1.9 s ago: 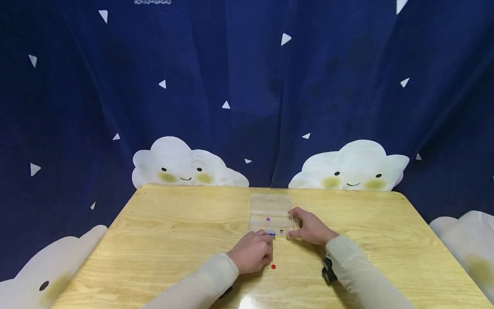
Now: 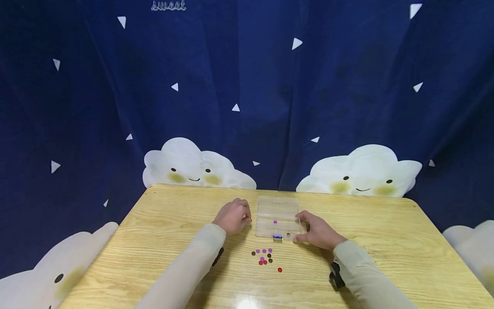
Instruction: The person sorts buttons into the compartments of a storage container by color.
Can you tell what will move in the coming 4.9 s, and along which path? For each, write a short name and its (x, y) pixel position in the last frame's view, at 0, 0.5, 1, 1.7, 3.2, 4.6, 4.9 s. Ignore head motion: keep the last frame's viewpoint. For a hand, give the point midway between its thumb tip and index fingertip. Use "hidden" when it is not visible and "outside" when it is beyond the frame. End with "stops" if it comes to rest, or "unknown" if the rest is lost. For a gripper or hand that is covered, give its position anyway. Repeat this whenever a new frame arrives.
small red button: (251, 221) (251, 219) (254, 217) (260, 219) (267, 225) (265, 230) (265, 230)
left hand: (252, 220) (251, 219) (256, 218) (262, 220) (268, 224) stops

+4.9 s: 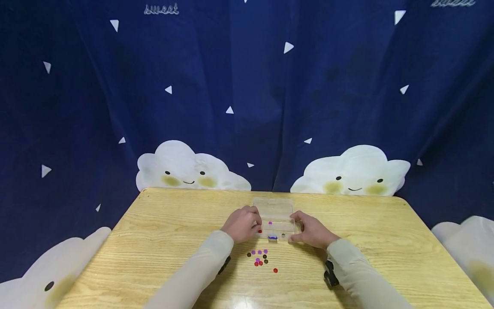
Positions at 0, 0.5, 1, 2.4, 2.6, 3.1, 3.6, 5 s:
small purple button: (253, 252) (253, 252) (253, 252) hidden hidden hidden (244, 238) (235, 213)
left hand: (262, 227) (253, 236) (253, 249) (256, 252) (255, 252) (254, 251) (245, 237) (237, 214)

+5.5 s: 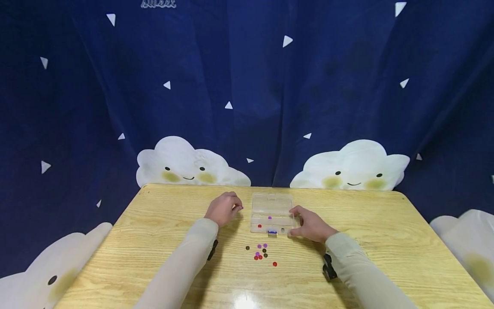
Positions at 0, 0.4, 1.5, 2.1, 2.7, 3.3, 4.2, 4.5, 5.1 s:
small purple button: (242, 208) (245, 209) (258, 211) (261, 212) (266, 213) (267, 212) (270, 215) stops
left hand: (244, 209) (247, 209) (260, 210) (262, 211) (267, 212) (268, 211) (272, 215) (270, 215) (264, 215)

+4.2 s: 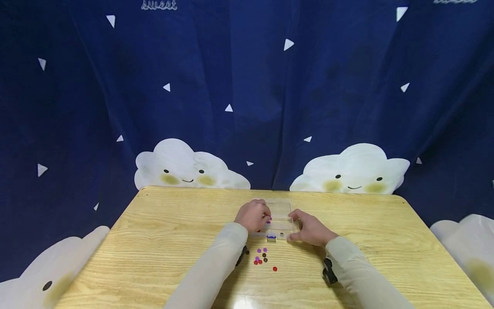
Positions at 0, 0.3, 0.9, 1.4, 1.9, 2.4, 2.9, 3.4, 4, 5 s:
left hand: (272, 218) (270, 218) (263, 218) (256, 229) (256, 245) (261, 251) stops

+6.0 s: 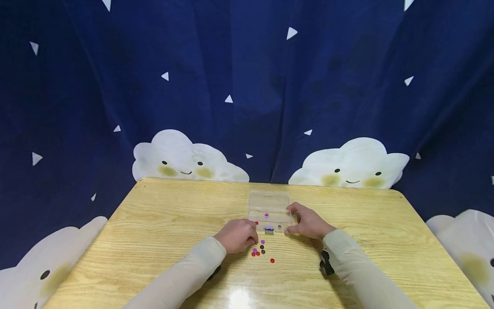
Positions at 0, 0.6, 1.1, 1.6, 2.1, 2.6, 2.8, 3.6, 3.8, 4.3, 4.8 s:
small purple button: (256, 243) (255, 242) (250, 240) (246, 234) (242, 220) (239, 216) (240, 215) (242, 209) (244, 209) (247, 207) (251, 204)
left hand: (258, 242) (256, 242) (252, 240) (248, 234) (244, 221) (241, 217) (242, 215) (244, 210) (246, 209) (248, 209) (253, 204)

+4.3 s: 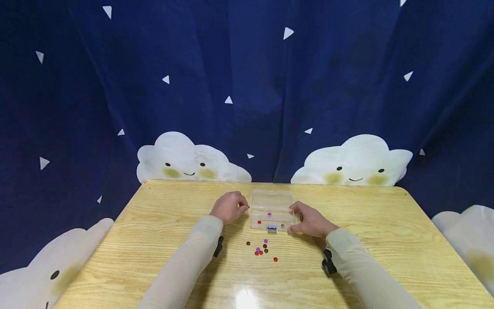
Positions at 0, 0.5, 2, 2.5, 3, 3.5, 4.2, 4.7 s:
small purple button: (249, 207) (253, 203) (268, 209) (269, 210) stops
left hand: (250, 208) (255, 203) (269, 210) (270, 211) (270, 212) (270, 211) (261, 218) (263, 229)

